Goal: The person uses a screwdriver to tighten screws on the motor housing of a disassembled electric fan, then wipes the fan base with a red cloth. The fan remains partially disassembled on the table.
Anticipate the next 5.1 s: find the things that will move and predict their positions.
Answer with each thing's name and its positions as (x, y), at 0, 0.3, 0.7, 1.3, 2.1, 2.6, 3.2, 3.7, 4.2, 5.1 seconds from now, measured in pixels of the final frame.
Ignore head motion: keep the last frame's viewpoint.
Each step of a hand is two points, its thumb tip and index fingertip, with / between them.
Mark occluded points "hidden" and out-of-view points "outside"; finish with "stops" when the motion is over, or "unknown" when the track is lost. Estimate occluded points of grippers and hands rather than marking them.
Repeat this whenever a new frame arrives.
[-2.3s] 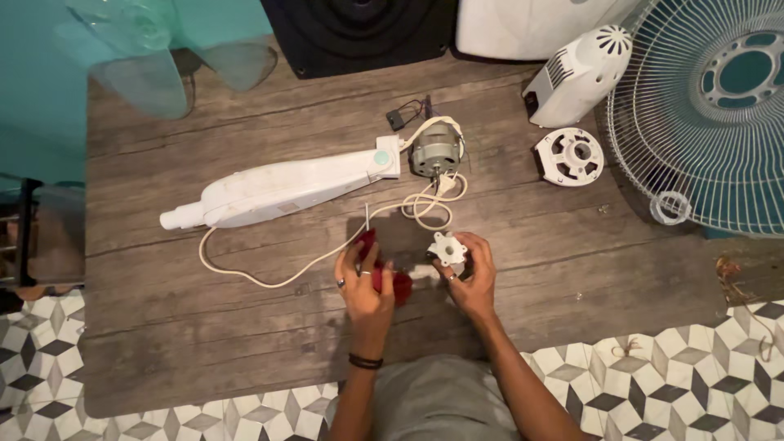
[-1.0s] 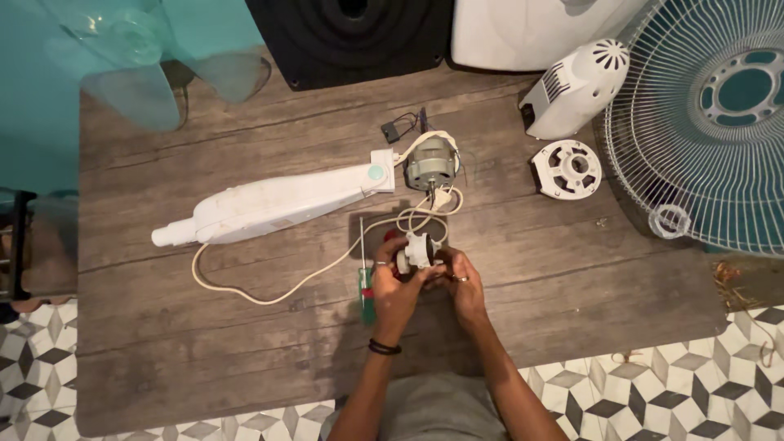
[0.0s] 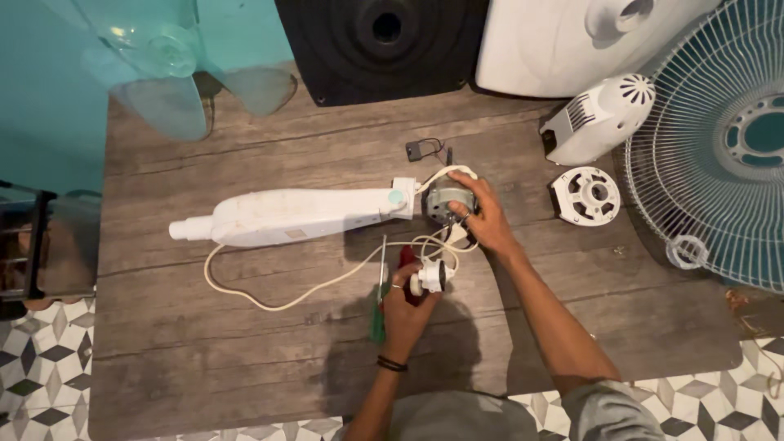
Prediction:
grey metal fan motor: (450, 202) (447, 230) (446, 243) (461, 263) (474, 272) (465, 270) (469, 273) stops
white fan neck column with cord: (298, 214) (297, 220) (296, 227) (303, 233) (307, 235) (307, 214) stops
white plastic oscillation gearbox: (430, 277) (421, 293) (406, 288) (434, 279) (469, 243) (477, 250) (474, 266) stops
left hand: (438, 291)/(420, 268) (430, 305)/(409, 277) (425, 303)/(390, 275) (444, 297)/(426, 265) (456, 237)/(471, 226) (471, 260)/(477, 227) (476, 284)/(478, 247) (483, 281)/(485, 246) (485, 299)/(483, 247) (487, 316)/(476, 247)
right hand: (450, 207)/(452, 176) (449, 228)/(456, 201) (465, 228)/(460, 222) (491, 251)/(471, 246) (509, 263)/(491, 256) (498, 250)/(481, 247) (503, 253)/(484, 254) (508, 254)/(488, 252) (506, 262)/(492, 253) (496, 265)/(491, 253)

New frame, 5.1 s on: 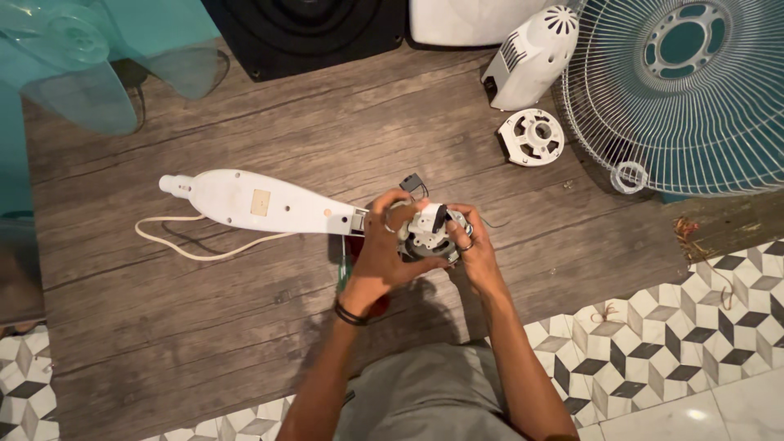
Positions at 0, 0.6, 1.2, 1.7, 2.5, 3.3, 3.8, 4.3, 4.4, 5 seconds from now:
small metal screw: hidden hidden hidden hidden hidden (479, 228) (473, 223) (480, 228) (480, 229) (443, 233)
left hand: (445, 268)/(422, 202) (457, 256)/(437, 208) (463, 243)/(428, 210) (458, 247)/(431, 213) (459, 249)/(430, 216) (462, 254)/(432, 219) (460, 257)/(432, 220) stops
right hand: (450, 222)/(446, 212) (452, 215)/(447, 207) (484, 225)/(463, 207) (563, 182)/(577, 171) (493, 234)/(501, 220) (487, 238)/(490, 222) (484, 229)/(478, 224) (486, 237)/(482, 221) (485, 235)/(483, 223) (450, 237)/(446, 227)

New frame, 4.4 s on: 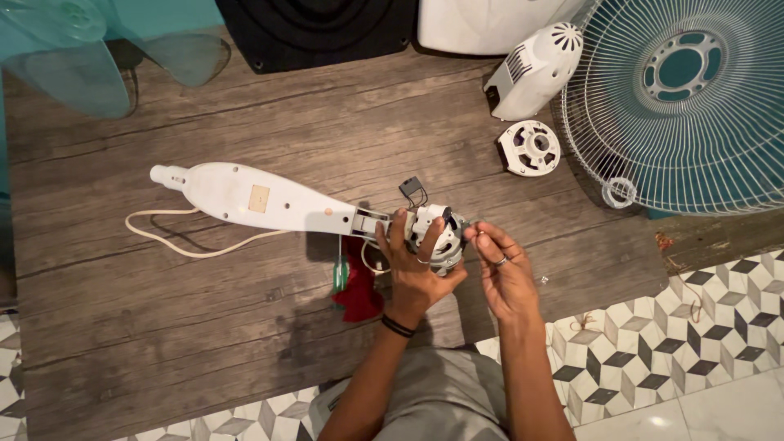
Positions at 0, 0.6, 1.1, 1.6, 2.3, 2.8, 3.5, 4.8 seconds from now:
small metal screw: (479, 233) (448, 235) (445, 237) hidden hidden hidden hidden hidden
right hand: (484, 239)/(482, 226) (455, 240)/(452, 229) (453, 240)/(448, 230) (458, 238)/(452, 227) (456, 237)/(450, 228) (458, 238)/(451, 230) (456, 245)/(448, 233) (334, 282)/(318, 264)

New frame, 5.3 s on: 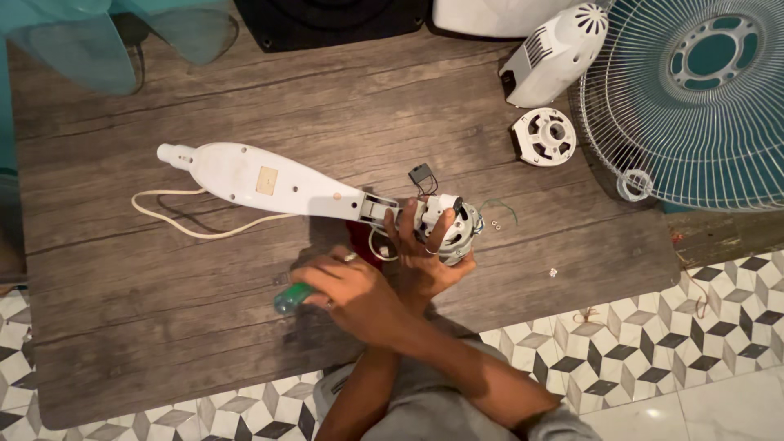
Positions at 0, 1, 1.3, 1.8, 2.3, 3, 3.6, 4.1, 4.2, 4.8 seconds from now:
green-handled screwdriver: (298, 295) (456, 167) (451, 167) (435, 182) (460, 187) (460, 192) (460, 180) (461, 181) (462, 178) (471, 189)
right hand: (310, 302)/(301, 275) (448, 198)/(453, 152) (446, 199)/(449, 154) (434, 215)/(438, 168) (435, 211)/(453, 183) (442, 222)/(452, 192) (445, 220)/(441, 156) (477, 193)/(454, 161) (475, 183)/(446, 163) (469, 212)/(469, 180)

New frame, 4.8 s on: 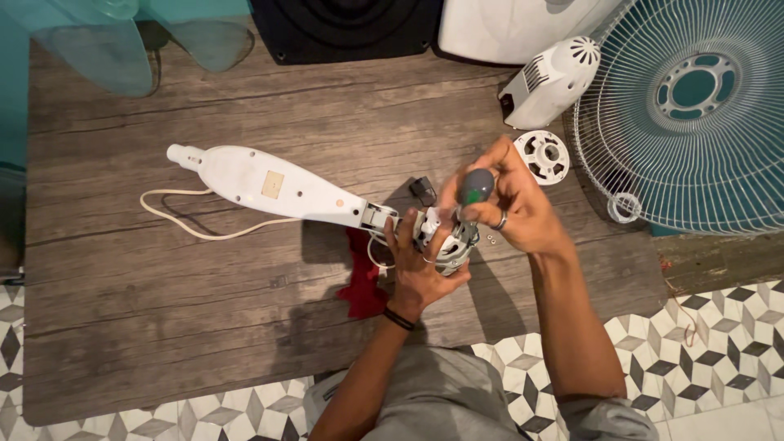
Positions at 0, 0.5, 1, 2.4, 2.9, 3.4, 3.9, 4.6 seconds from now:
grey metal fan motor: (450, 243) (449, 243) (448, 243) (445, 246) (446, 242) (444, 240) (442, 226) (447, 237)
white plastic oscillation gearbox: (431, 224) (430, 224) (430, 223) (427, 230) (431, 221) (433, 218) (436, 203) (435, 218)
green-handled screwdriver: (474, 194) (455, 188) (450, 186) (447, 189) (456, 173) (474, 172) (496, 202) (533, 224)
left hand: (466, 263)/(447, 225) (467, 262)/(449, 223) (465, 260)/(446, 223) (464, 264)/(446, 222) (467, 264)/(449, 219) (465, 258)/(449, 217) (471, 248)/(449, 200) (457, 254)/(441, 221)
right hand: (473, 211)/(473, 183) (442, 201)/(447, 171) (460, 196)/(427, 165) (418, 206)/(440, 187) (407, 159)/(447, 195) (430, 142)/(457, 187) (477, 152)/(482, 201) (504, 218)/(514, 209)

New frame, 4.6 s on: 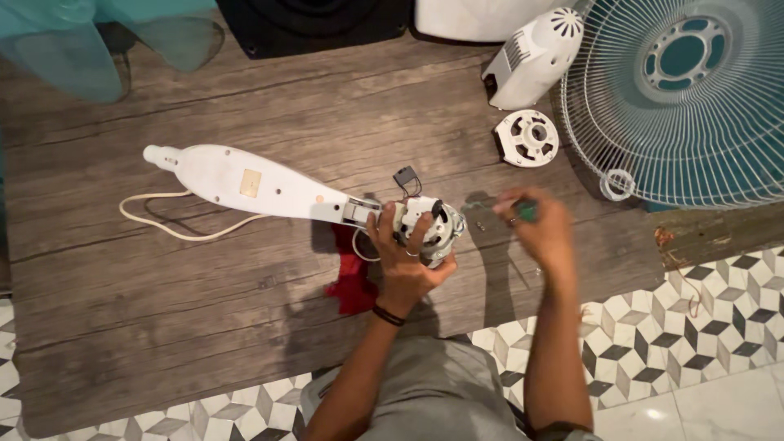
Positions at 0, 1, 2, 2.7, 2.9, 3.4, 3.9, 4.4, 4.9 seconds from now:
green-handled screwdriver: (524, 212) (483, 252) (464, 251) (470, 252) (469, 253) (468, 255) (467, 253) (468, 255) (460, 257)
left hand: (447, 249)/(426, 218) (451, 259)/(430, 219) (424, 250)/(418, 237) (401, 249)/(405, 232) (402, 244)/(406, 228) (405, 253)/(413, 234) (403, 247)/(409, 233) (404, 256)/(414, 234) (472, 274)/(456, 247)
right hand: (494, 208)/(504, 198) (450, 247)/(449, 240) (431, 246)/(431, 237) (433, 247)/(445, 237) (432, 250)/(443, 240) (432, 250)/(444, 242) (430, 252)/(442, 242) (428, 256)/(442, 237) (445, 251)/(461, 219)

